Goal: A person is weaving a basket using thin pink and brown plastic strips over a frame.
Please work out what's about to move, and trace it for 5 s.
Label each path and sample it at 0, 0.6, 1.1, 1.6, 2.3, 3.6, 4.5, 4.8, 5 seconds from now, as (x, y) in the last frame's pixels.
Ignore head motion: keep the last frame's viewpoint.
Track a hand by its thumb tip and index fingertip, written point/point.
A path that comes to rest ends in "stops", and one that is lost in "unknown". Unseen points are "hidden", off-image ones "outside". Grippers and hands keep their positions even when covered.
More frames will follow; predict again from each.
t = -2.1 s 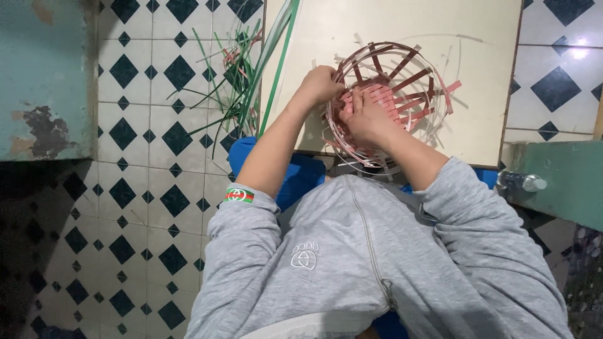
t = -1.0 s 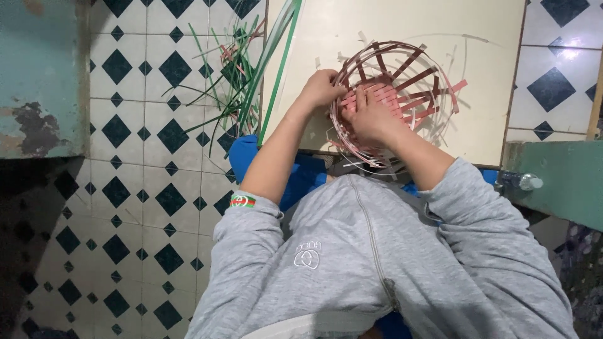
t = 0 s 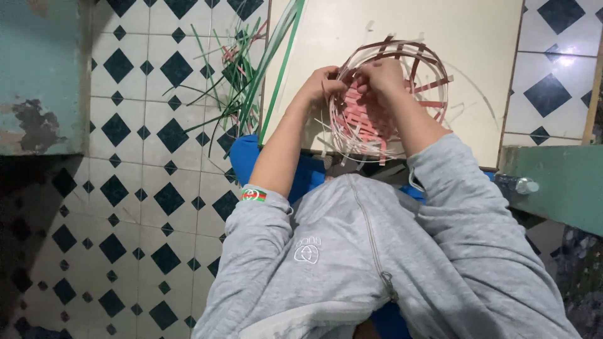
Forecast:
pink and brown woven strip basket: (388, 102) (387, 100) (388, 100) (387, 100) (389, 99) (391, 99) (397, 103) stops
left hand: (344, 90)/(347, 83) (344, 90)/(349, 83) (349, 91)/(351, 84) (345, 90)/(348, 82) (349, 90)/(350, 81) (349, 82)/(344, 79) (349, 86)/(348, 85) (370, 83)/(372, 77) (381, 128)/(410, 91)
right hand: (362, 71)/(356, 77) (359, 70)/(355, 75) (354, 79)/(354, 78) (353, 82)/(352, 80) (361, 74)/(360, 74) (353, 83)/(352, 85) (486, 139)/(483, 134) (442, 141)/(445, 141) (434, 148)/(438, 140)

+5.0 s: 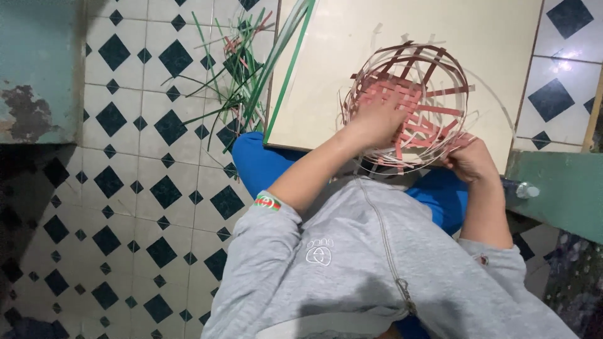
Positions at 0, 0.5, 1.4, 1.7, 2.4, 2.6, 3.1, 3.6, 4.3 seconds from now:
left hand: (388, 131)/(420, 96) (379, 132)/(397, 117) (385, 129)/(396, 114) (384, 130)/(396, 117) (392, 137)/(394, 122) stops
right hand: (439, 153)/(444, 146) (428, 151)/(434, 144) (427, 150)/(431, 143) (425, 153)/(430, 136) (407, 143)/(414, 143) (419, 141)/(427, 145) (411, 144)/(415, 156) (418, 140)/(424, 141) (414, 147)/(422, 143)

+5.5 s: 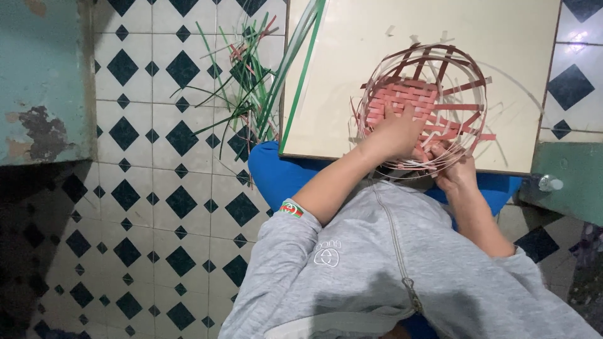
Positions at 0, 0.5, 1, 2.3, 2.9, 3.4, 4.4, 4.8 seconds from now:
pink and brown woven strip basket: (424, 109) (423, 107) (422, 109) (421, 109) (419, 111) (420, 110) (400, 116) (391, 119)
left hand: (421, 159)/(414, 125) (419, 157)/(414, 133) (428, 153)/(421, 127) (417, 153)/(423, 117) (419, 157)/(421, 122) (421, 159)/(420, 126) (395, 144)/(404, 133) (376, 141)/(412, 107)
right hand: (431, 142)/(439, 143) (435, 143)/(445, 143) (425, 145)/(433, 146) (481, 117)/(486, 104) (500, 145)/(510, 143) (458, 111)/(466, 113) (403, 165)/(410, 143) (464, 112)/(467, 102)

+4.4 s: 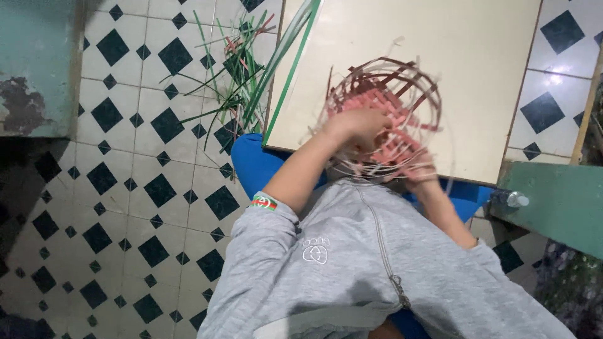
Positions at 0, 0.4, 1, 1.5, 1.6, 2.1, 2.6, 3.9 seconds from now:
left hand: (376, 144)/(385, 134) (358, 139)/(394, 109) (366, 146)/(387, 115) (374, 138)/(385, 120) (373, 138)/(385, 120) (375, 138)/(388, 117) (371, 122)/(394, 95) (370, 122)/(382, 104)
right hand: (381, 165)/(390, 144) (441, 118)/(444, 109) (401, 91)/(407, 79) (409, 92)/(408, 94) (408, 92)/(408, 96) (418, 82)/(412, 79) (405, 99)/(408, 102) (398, 93)/(405, 100)

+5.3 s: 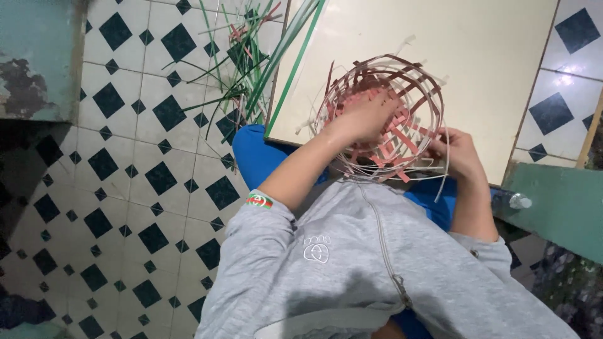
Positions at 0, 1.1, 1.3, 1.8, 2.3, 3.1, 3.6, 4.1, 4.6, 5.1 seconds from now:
pink and brown woven strip basket: (383, 116) (382, 115) (382, 116) (383, 116) (383, 115) (382, 115) (382, 113) (396, 108) stops
left hand: (379, 142)/(395, 105) (389, 159)/(387, 127) (390, 163)/(389, 128) (388, 158)/(388, 124) (379, 161)/(387, 131) (370, 161)/(391, 128) (375, 138)/(387, 126) (400, 133)/(402, 117) (407, 147)/(405, 115) (393, 141)/(407, 120)
right hand: (423, 143)/(427, 136) (409, 131)/(411, 134) (408, 127)/(408, 132) (410, 126)/(410, 133) (409, 126)/(411, 132) (408, 131)/(411, 133) (380, 169)/(384, 170) (419, 147)/(424, 151) (403, 151)/(407, 154) (395, 153)/(407, 153)

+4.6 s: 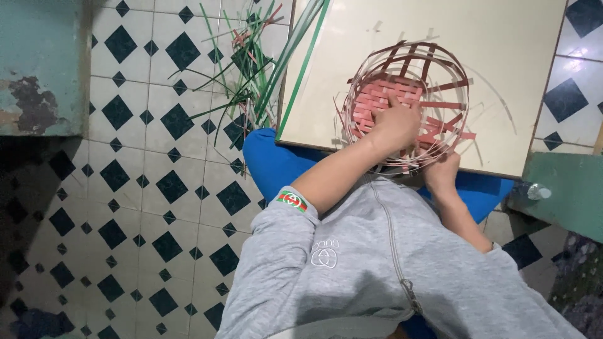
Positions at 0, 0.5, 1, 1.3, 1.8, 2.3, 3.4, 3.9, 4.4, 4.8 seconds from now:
left hand: (418, 142)/(414, 110) (404, 136)/(417, 114) (398, 147)/(410, 117) (396, 151)/(413, 115) (397, 150)/(412, 115) (397, 150)/(408, 117) (399, 150)/(414, 111) (402, 157)/(418, 115) (401, 155)/(417, 116) (389, 143)/(415, 119)
right hand: (414, 146)/(418, 149) (407, 148)/(419, 148) (410, 145)/(416, 140) (412, 144)/(419, 143) (411, 146)/(419, 142) (402, 146)/(411, 141) (410, 140)/(413, 144) (410, 139)/(415, 144) (407, 141)/(412, 143) (398, 150)/(406, 150)

